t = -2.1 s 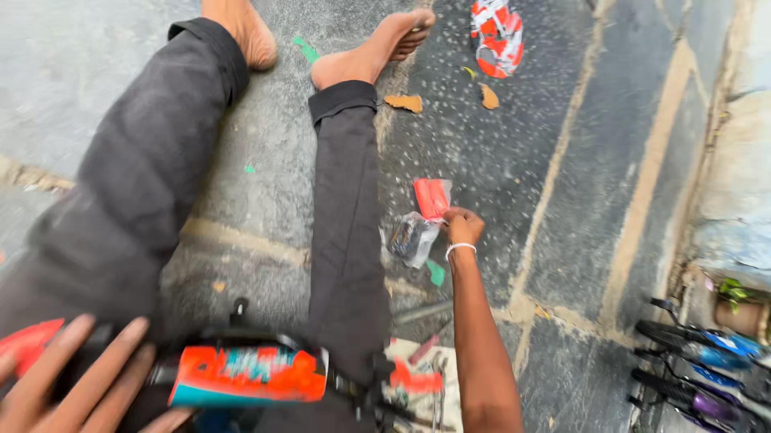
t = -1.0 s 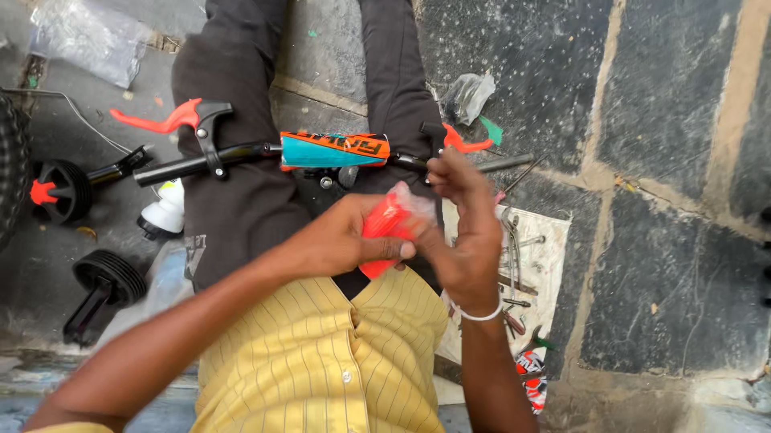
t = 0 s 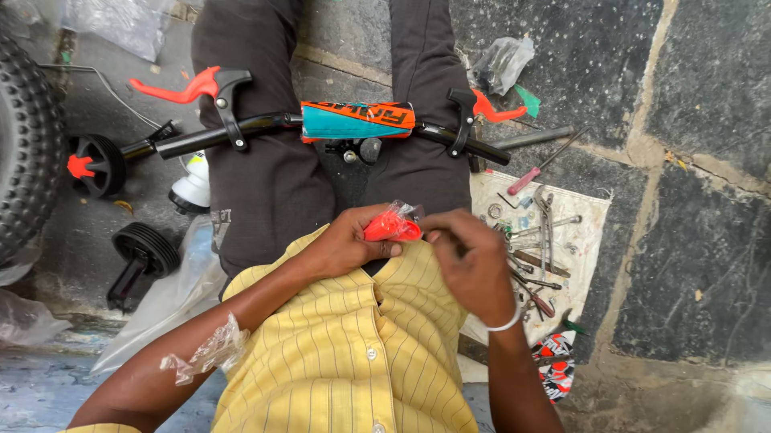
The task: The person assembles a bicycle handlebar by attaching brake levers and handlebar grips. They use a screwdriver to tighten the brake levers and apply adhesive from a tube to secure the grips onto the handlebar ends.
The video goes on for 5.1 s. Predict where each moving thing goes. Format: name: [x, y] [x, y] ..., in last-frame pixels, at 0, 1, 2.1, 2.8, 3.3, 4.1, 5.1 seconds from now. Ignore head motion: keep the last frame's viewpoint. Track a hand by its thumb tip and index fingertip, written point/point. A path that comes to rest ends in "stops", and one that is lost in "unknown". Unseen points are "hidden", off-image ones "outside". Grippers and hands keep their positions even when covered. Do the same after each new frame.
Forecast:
orange ribbed handlebar grip: [404, 229] [387, 226] [379, 211] [404, 212] [390, 251] [390, 242] [341, 177]
orange ribbed handlebar grip: [381, 227] [370, 230] [372, 239] [393, 233] [360, 249] [374, 249] [306, 190]
clear plastic grip wrapper: [399, 218] [385, 238] [365, 205] [160, 141] [144, 135] stops
left hand: [403, 252]/[413, 232] [398, 247]/[403, 234] [346, 238]/[326, 243] [116, 183]/[94, 194] [391, 288]/[402, 258] [389, 264]/[379, 238] [342, 178]/[355, 162]
right hand: [434, 229]/[424, 220] [391, 239]/[390, 214] [402, 234]/[396, 200] [416, 231]/[416, 208] [378, 273]/[394, 210] [459, 219]/[441, 219] [378, 212]/[376, 211]

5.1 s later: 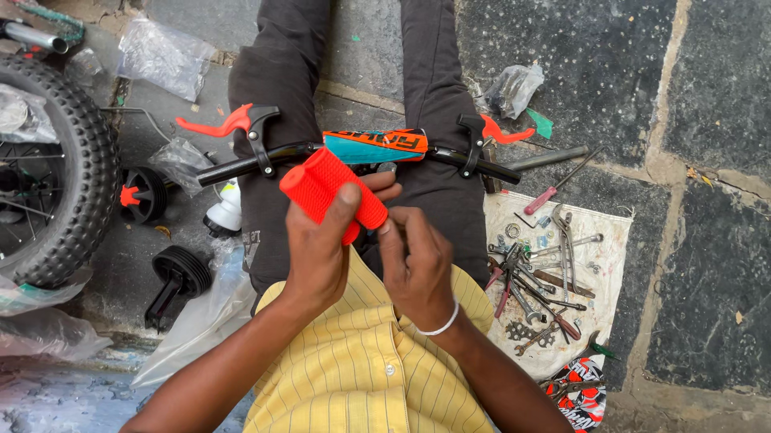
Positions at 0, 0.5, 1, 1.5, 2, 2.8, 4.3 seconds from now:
black handlebar with orange-teal pad and brake levers: [375, 146] [375, 146] [375, 146] [346, 114] [340, 134] [341, 121] [354, 128]
orange ribbed handlebar grip: [349, 189] [408, 136] [513, 111] [496, 86] [490, 76] [484, 61] [532, 80]
orange ribbed handlebar grip: [316, 202] [331, 137] [446, 195] [414, 154] [417, 170] [423, 161] [419, 169]
left hand: [347, 189]/[363, 174] [360, 134]/[378, 134] [468, 181]/[478, 178] [404, 163]/[421, 128] [407, 173]/[421, 146] [408, 159]/[421, 137] [404, 176]/[427, 145]
right hand: [386, 221]/[385, 221] [412, 234]/[452, 195] [490, 208]/[483, 200] [483, 196]/[488, 188] [484, 195]/[487, 179] [488, 189]/[487, 163] [480, 183]/[474, 185]

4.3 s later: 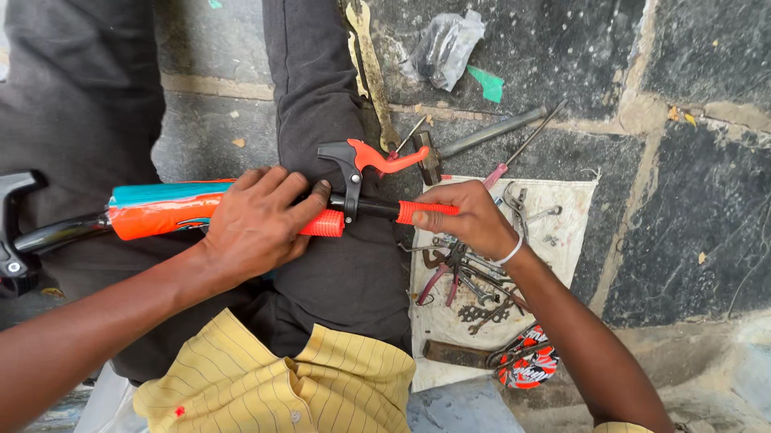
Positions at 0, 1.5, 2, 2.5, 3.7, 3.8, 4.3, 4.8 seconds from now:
black handlebar with orange-teal pad and brake levers: [187, 209] [151, 230] [166, 235] [159, 217] [160, 215] [161, 219] [140, 217] [165, 218]
orange ribbed handlebar grip: [428, 214] [336, 213] stops
orange ribbed handlebar grip: [318, 224] [312, 205] [320, 209] [308, 194] [302, 184] [301, 190] [277, 200] outside
pliers with pink handles: [446, 272] [469, 227] [533, 272] [494, 218] [477, 217] [528, 240] [432, 216] [439, 234]
left hand: [301, 233]/[325, 188] [303, 217]/[291, 196] [306, 215]/[294, 193] [302, 213]/[293, 190] [308, 204]/[280, 183] [303, 205]/[277, 184] [288, 220]/[266, 191] outside
right hand: [410, 223]/[407, 213] [481, 239]/[478, 239] [493, 248]/[483, 241] [476, 234]/[472, 233] [458, 227]/[459, 210] [471, 230]/[469, 215] [410, 241]/[419, 231] [436, 229]/[431, 226]

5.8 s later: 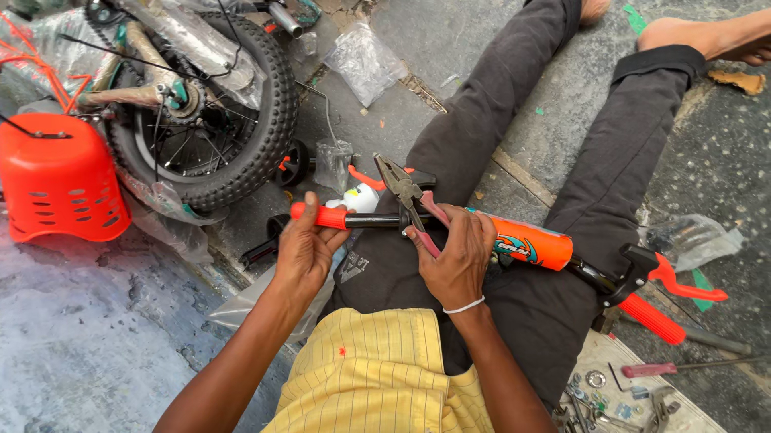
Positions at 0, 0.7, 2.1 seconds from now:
black handlebar with orange-teal pad and brake levers: [516, 239] [515, 236] [617, 337]
orange ribbed handlebar grip: [653, 319] [653, 319] [588, 359]
orange ribbed handlebar grip: [319, 215] [323, 211] [621, 224]
left hand: [307, 194]/[321, 203] [312, 195]/[318, 199] [702, 293]/[683, 269]

